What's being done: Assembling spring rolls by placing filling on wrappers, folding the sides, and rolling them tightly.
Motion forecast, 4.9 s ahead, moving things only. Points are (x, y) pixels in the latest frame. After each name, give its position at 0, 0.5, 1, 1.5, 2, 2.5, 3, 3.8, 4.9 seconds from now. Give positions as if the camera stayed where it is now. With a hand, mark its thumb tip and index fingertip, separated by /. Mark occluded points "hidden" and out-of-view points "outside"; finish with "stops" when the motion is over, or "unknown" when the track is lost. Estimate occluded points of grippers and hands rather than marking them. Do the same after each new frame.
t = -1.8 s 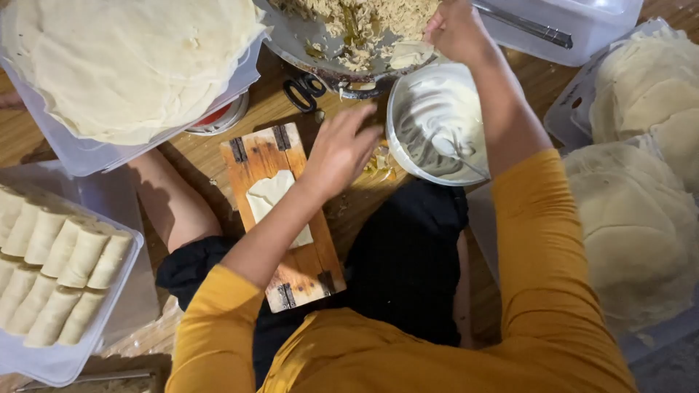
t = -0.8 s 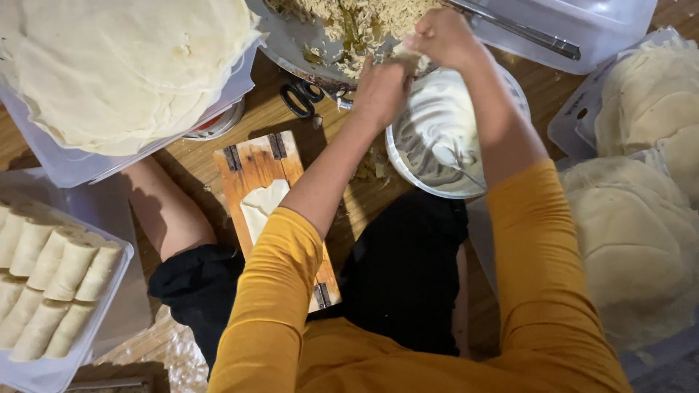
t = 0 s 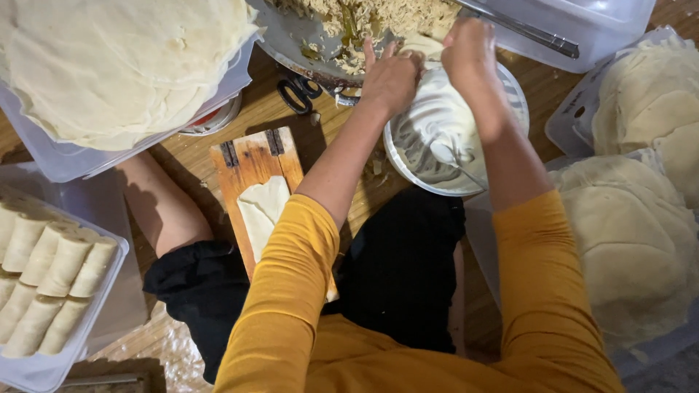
folded spring roll wrapper: (263, 213) (263, 213) (263, 213) (263, 213) (222, 283) (205, 289) (225, 274) (229, 261) (230, 228)
small pale food slice: (436, 63) (457, 94) (281, 257) (246, 281) hidden hidden hidden hidden hidden
left hand: (419, 78)/(419, 76) (416, 85)/(406, 40) (304, 216)/(303, 207) (278, 243)/(280, 242) (255, 247)/(264, 237) (255, 287)/(251, 281) (249, 259)/(249, 249) (241, 236)/(230, 234) (243, 223)/(232, 208)
right hand: (457, 50)/(447, 48) (470, 75)/(464, 73) (314, 226)/(303, 194) (290, 257)/(280, 230) (293, 265)/(287, 258) (277, 277)/(275, 267) (287, 248)/(278, 240) (280, 229)/(269, 218) (270, 212)/(264, 199)

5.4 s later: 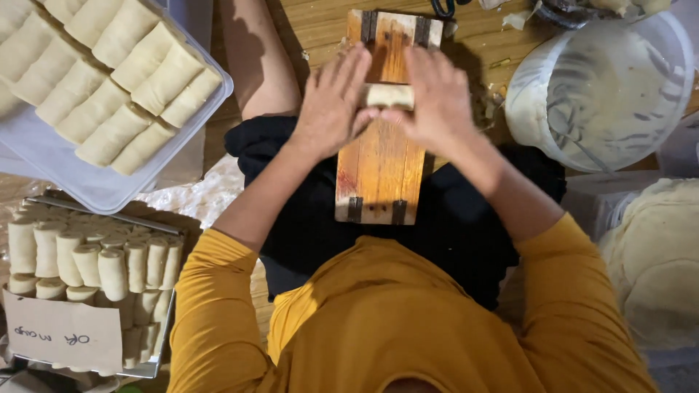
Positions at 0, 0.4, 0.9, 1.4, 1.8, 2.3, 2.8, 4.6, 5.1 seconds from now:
folded spring roll wrapper: (388, 96) (379, 98) (297, 171) outside outside (21, 149) stops
left hand: (385, 109)/(367, 50) (371, 111)/(367, 61) (262, 187)/(258, 181) outside outside outside (270, 148)/(258, 124) (300, 149)/(303, 137) (302, 149)/(309, 136)
right hand: (377, 114)/(412, 44) (383, 123)/(378, 80) (297, 172)/(287, 165) outside (0, 161)/outside (80, 147)/(97, 150) outside unknown

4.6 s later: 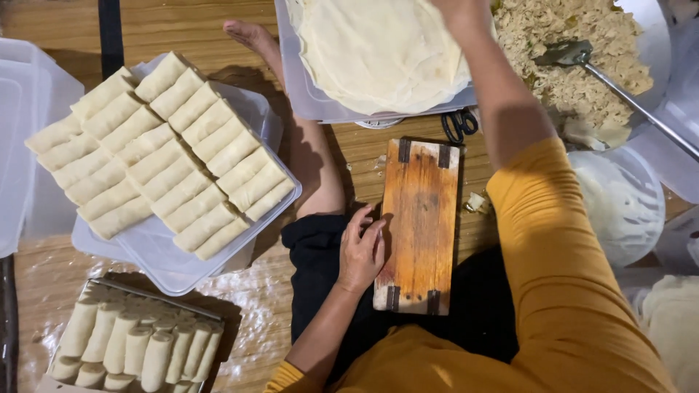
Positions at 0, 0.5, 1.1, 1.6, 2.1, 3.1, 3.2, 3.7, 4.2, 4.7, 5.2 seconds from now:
round spring roll wrapper: hidden hidden (473, 219) (422, 297) (450, 290) (432, 285) (441, 263) (421, 204) (416, 240) (426, 239) (426, 239)
left hand: (380, 231)/(384, 221) (384, 231)/(392, 221) (413, 199)/(472, 220) (416, 288)/(419, 289) (418, 293)/(421, 281) (421, 289)/(415, 300) (421, 273)/(417, 279) (395, 229)/(407, 218) (403, 280)/(402, 263) (420, 287)/(419, 256) (421, 272)/(416, 244)

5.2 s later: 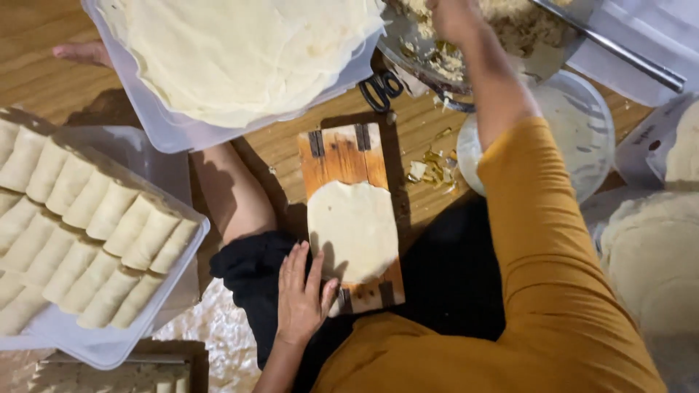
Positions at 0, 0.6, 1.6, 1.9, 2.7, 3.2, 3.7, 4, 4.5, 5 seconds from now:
portion of shredded filling: hidden hidden hidden (432, 5) (337, 241) (342, 242) (338, 245) (344, 249) (353, 246) (343, 249)
left hand: (335, 280)/(320, 253) (336, 275)/(321, 249) (335, 279)/(320, 254) (335, 281)/(319, 258) (317, 286)/(308, 282) (328, 282)/(323, 275) (326, 284)/(325, 280) (335, 289)/(329, 277) (334, 289)/(338, 281) (327, 291)/(323, 275)
right hand: (438, 11)/(434, 13) (443, 39)/(425, 11) (425, 23)/(420, 32) (456, 9)/outside (338, 268)/(319, 268) (353, 272)/(343, 266) (342, 276)/(340, 275) (347, 280)/(340, 279) (445, 256)/(422, 261) (336, 291)/(324, 262)

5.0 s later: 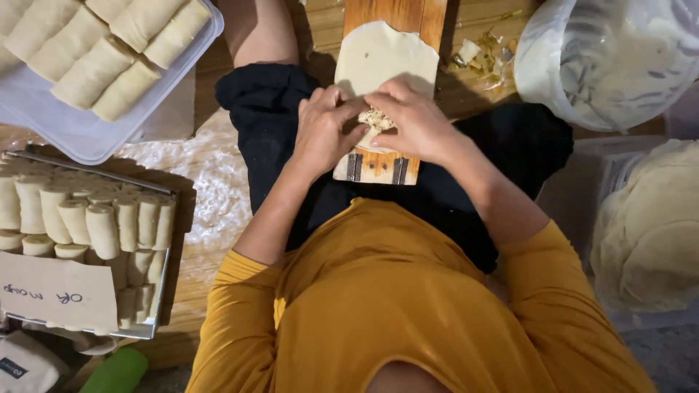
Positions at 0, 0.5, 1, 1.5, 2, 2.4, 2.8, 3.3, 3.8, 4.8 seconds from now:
metal spoon: (584, 102) (584, 102) (578, 90) (592, 98) (579, 68) (616, 43) (436, 110) (402, 129) (406, 124) (598, 97)
left hand: (364, 134)/(366, 114) (371, 117)/(370, 115) (374, 96)/(369, 95) (373, 96)/(372, 92) (371, 99)/(370, 95) (369, 104)/(367, 100) (358, 116)/(358, 114) (375, 154)/(376, 154) (391, 153)/(386, 152) (391, 159)/(390, 152)
right hand: (374, 136)/(370, 101) (386, 122)/(384, 118) (594, 98)/(601, 100) (617, 94)/(628, 88) (564, 91)/(562, 97) (621, 84)/(610, 74) (466, 131)/(465, 141) (429, 147)/(427, 144) (422, 149)/(423, 152) (433, 125)/(428, 91)

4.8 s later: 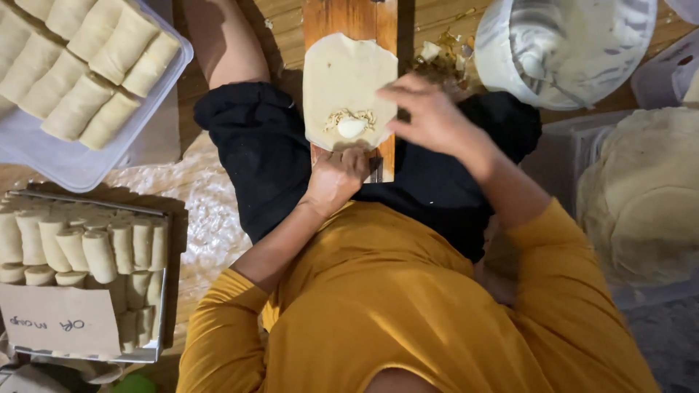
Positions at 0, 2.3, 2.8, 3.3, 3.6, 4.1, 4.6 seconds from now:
left hand: (356, 158)/(355, 151) (354, 148)/(354, 140) (353, 156)/(348, 145) (346, 130)/(350, 129) (334, 130)/(327, 122) (330, 109)/(322, 111) (349, 122)/(358, 108)
right hand: (396, 122)/(386, 89) outside (352, 108)/(338, 111) (366, 141)/(367, 130) (367, 129)/(373, 127) (376, 113)/(384, 115) (379, 114)/(387, 111)

